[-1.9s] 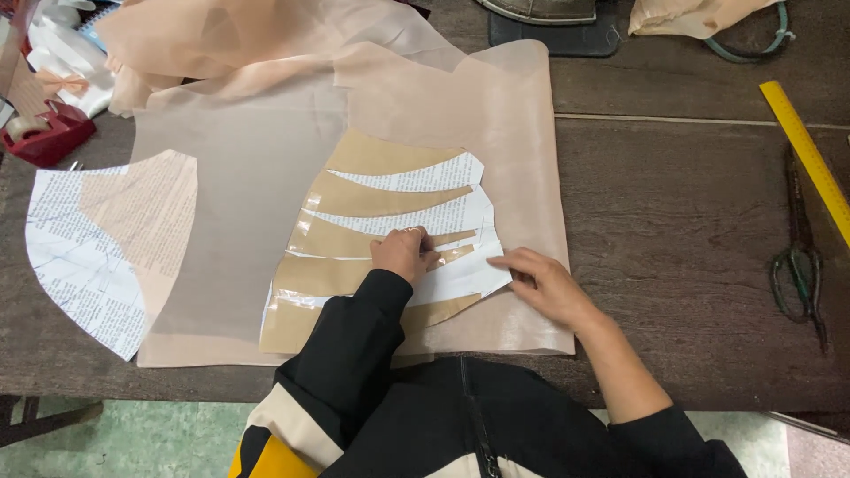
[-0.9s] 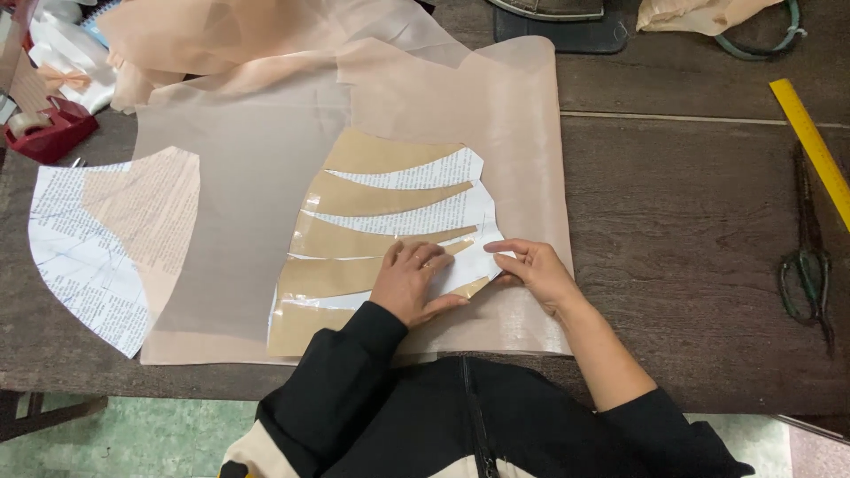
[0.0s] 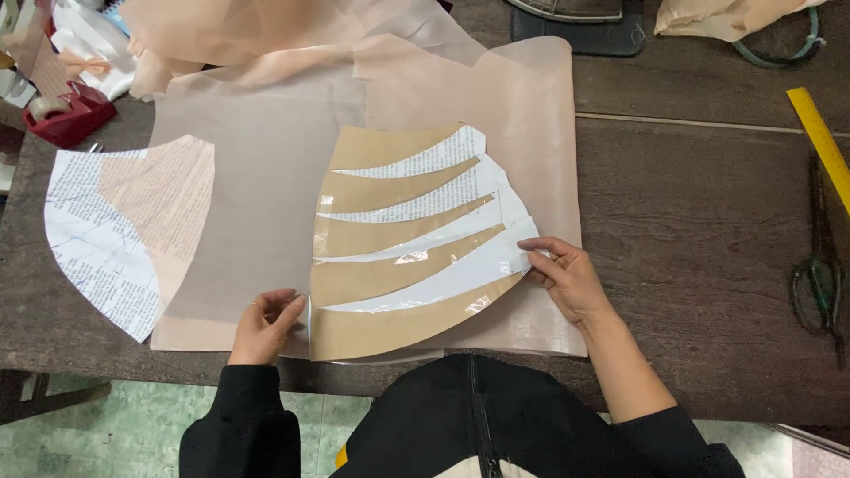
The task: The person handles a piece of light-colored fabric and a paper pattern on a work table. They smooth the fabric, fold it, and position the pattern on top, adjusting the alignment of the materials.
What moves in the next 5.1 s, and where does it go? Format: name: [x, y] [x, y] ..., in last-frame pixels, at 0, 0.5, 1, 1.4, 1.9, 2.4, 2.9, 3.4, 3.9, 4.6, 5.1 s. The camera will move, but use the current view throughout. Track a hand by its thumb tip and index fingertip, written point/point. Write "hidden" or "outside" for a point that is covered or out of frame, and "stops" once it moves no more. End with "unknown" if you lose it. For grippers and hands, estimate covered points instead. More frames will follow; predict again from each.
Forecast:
tan and white striped paper pattern: [412, 242] [407, 244] [406, 241] [405, 234] [397, 232] [393, 231] stops
left hand: [310, 300]/[296, 295] [310, 307]/[310, 316] [293, 300]/[288, 297] [404, 307]/[383, 259] [454, 292]/[454, 283] [449, 295]/[451, 288] [383, 282]/[366, 257] [296, 296]/[272, 275] [293, 288]/[274, 262] [405, 297]/[397, 296] [403, 301]/[399, 297]
right hand: [529, 256]/[523, 244] [529, 257]/[522, 245] [522, 269]/[515, 256] [514, 267]/[507, 256] [510, 279]/[504, 263] [486, 294]/[486, 285] [487, 281]/[486, 279] [490, 279]/[487, 277] [489, 281]/[488, 277] stops

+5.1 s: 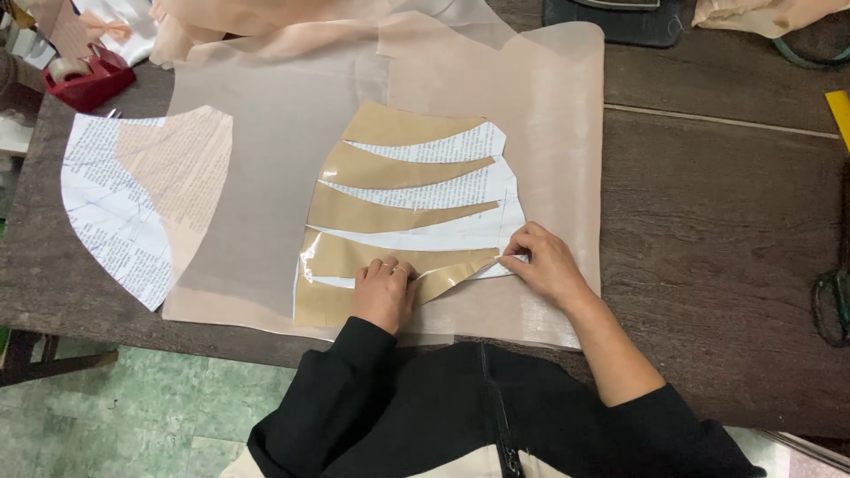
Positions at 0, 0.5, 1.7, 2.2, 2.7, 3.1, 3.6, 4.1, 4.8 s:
left hand: [416, 285]/[411, 281] [444, 278]/[437, 269] [464, 268]/[453, 266] stops
right hand: [504, 266]/[508, 260] [505, 264]/[509, 258] [521, 262]/[522, 257] stops

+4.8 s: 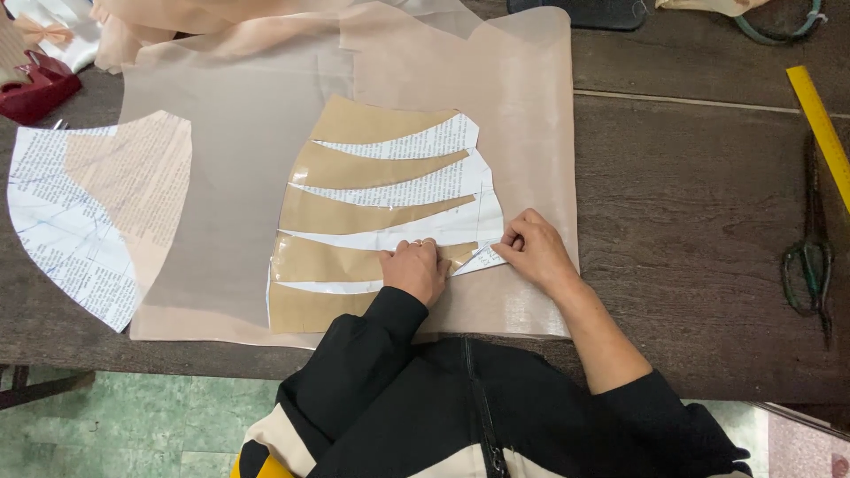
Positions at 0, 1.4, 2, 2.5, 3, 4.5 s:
left hand: [444, 264]/[431, 260] [445, 263]/[433, 261] [446, 263]/[434, 259] [329, 260]/[326, 252] [366, 304]/[364, 288] [286, 290]/[286, 268]
right hand: [500, 250]/[506, 247] [498, 251]/[505, 248] [477, 255]/[476, 249] [470, 262]/[470, 255] stops

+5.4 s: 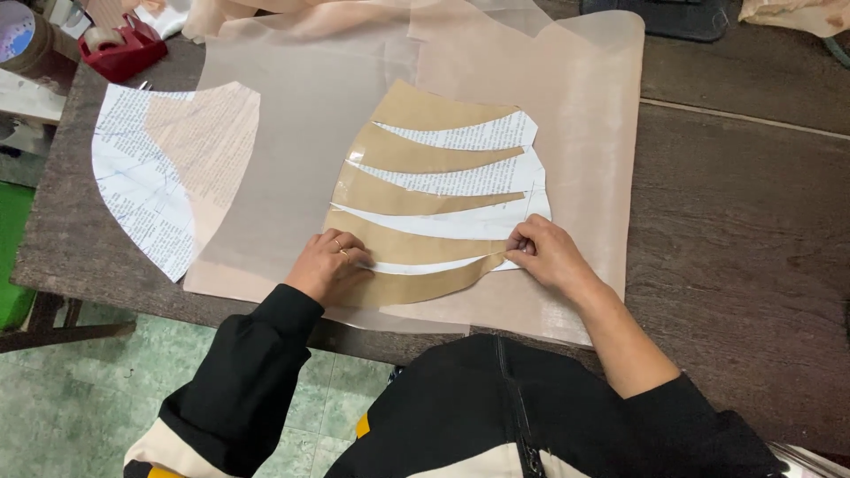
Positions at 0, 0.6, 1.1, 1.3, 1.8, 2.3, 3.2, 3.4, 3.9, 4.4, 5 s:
left hand: [367, 273]/[366, 264] [435, 290]/[424, 266] [445, 265]/[449, 248] [463, 272]/[476, 262] [475, 281]/[485, 258] [475, 272]/[478, 264] [480, 264]/[479, 236] [479, 264]/[478, 236] [479, 263]/[477, 238] [485, 263]/[486, 226] [483, 248]/[481, 235]
right hand: [511, 258]/[512, 251] [511, 257]/[513, 249] [515, 255]/[517, 241] [520, 256]/[520, 239] [532, 246]/[531, 239] [517, 255]/[524, 235] [543, 234]/[548, 226] [539, 233]/[543, 226] [522, 243]/[530, 230] [511, 244]/[516, 228] [510, 233]/[516, 214]

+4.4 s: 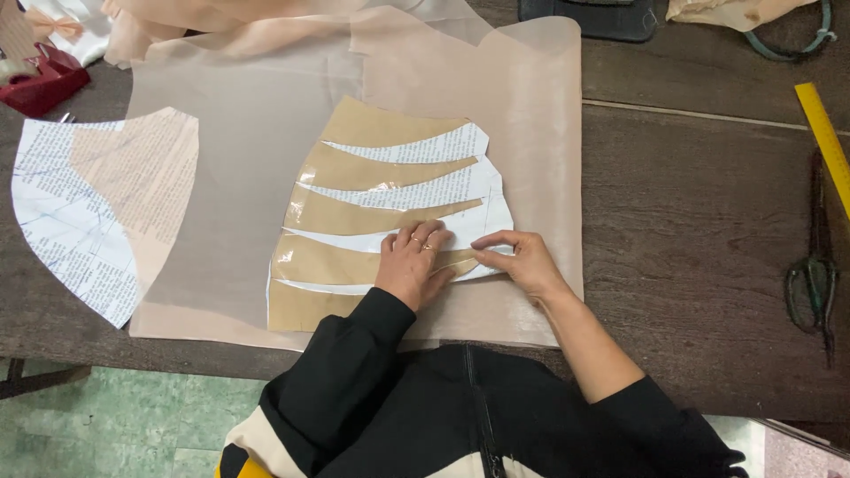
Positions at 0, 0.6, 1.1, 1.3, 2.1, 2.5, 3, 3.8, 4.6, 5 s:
left hand: [449, 275]/[447, 238] [446, 259]/[443, 246] [442, 247]/[443, 239] [441, 245]/[438, 236] [453, 253]/[433, 227] [453, 253]/[433, 228] [452, 249]/[433, 231] [451, 250]/[436, 229] [451, 250]/[438, 221] [455, 248]/[439, 208]
right hand: [472, 256]/[475, 238] [470, 244]/[474, 224] [484, 236]/[487, 225] [484, 234]/[488, 226] [487, 258]/[476, 244] [503, 250]/[490, 235] [501, 246]/[496, 231] [498, 232]/[505, 223] [471, 227]/[474, 204] [472, 225]/[476, 200]

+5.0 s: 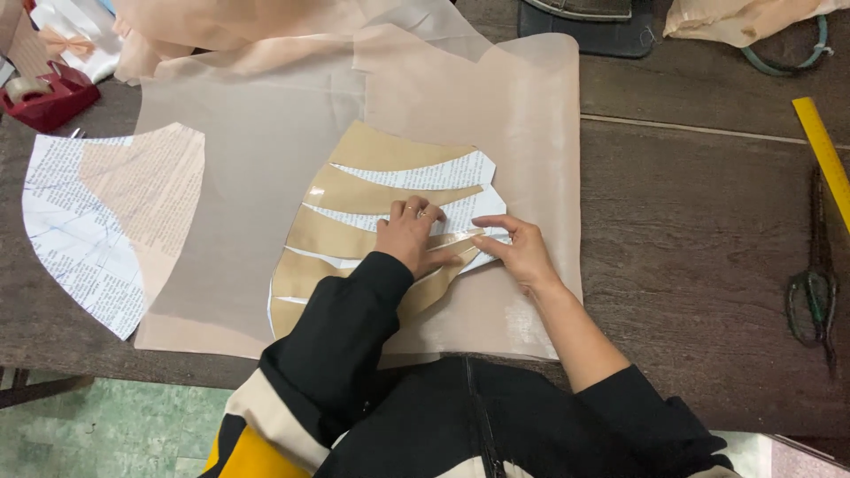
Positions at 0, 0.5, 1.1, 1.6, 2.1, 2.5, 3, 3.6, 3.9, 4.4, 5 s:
tan and white striped paper pattern: [385, 231] [400, 233] [392, 244] [382, 247] [377, 254] [391, 236] [386, 222] [387, 212] stops
left hand: [456, 263]/[439, 223] [327, 216]/[301, 204] [295, 226]/[300, 241] [293, 229]/[294, 200] [299, 233]/[308, 207] [377, 232]/[383, 214] [450, 246]/[441, 228] [444, 222]/[436, 218] [444, 221]/[435, 217] [443, 223]/[434, 217] [460, 247]/[464, 233]
right hand: [472, 240]/[476, 215] [491, 235]/[498, 213] [496, 238]/[503, 213] [489, 241]/[493, 217] [486, 244]/[490, 221] [475, 245]/[479, 223] [476, 234]/[483, 210] [472, 218]/[484, 203] [472, 217]/[491, 205] stops

